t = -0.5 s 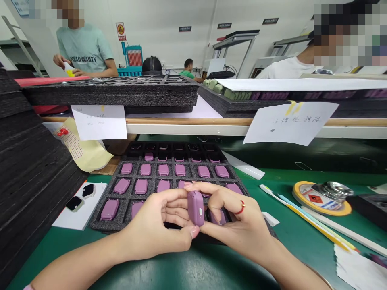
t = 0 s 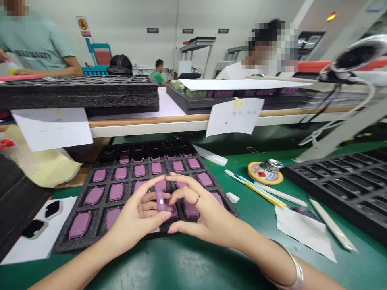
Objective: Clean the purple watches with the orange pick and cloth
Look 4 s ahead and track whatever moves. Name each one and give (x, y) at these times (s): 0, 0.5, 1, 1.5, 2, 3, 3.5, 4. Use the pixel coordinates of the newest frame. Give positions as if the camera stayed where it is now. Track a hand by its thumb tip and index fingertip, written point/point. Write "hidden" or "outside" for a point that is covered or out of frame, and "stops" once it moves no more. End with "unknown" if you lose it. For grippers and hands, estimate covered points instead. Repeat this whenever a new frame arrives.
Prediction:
purple watch case: (160, 201) (164, 212) (166, 215) stops
orange plastic pick: hidden hidden (242, 193) (211, 251) (211, 257) (209, 250) (212, 249) (212, 252)
left hand: (173, 214)/(164, 183) (174, 223)/(170, 203) (182, 236)/(174, 208) (180, 235)/(176, 210) stops
right hand: (169, 221)/(175, 205) (225, 200)/(228, 202) (224, 194)/(219, 197) (185, 234)/(183, 242) (184, 235)/(182, 241) (196, 240)/(177, 221) (185, 234)/(185, 240) (186, 236)/(184, 243)

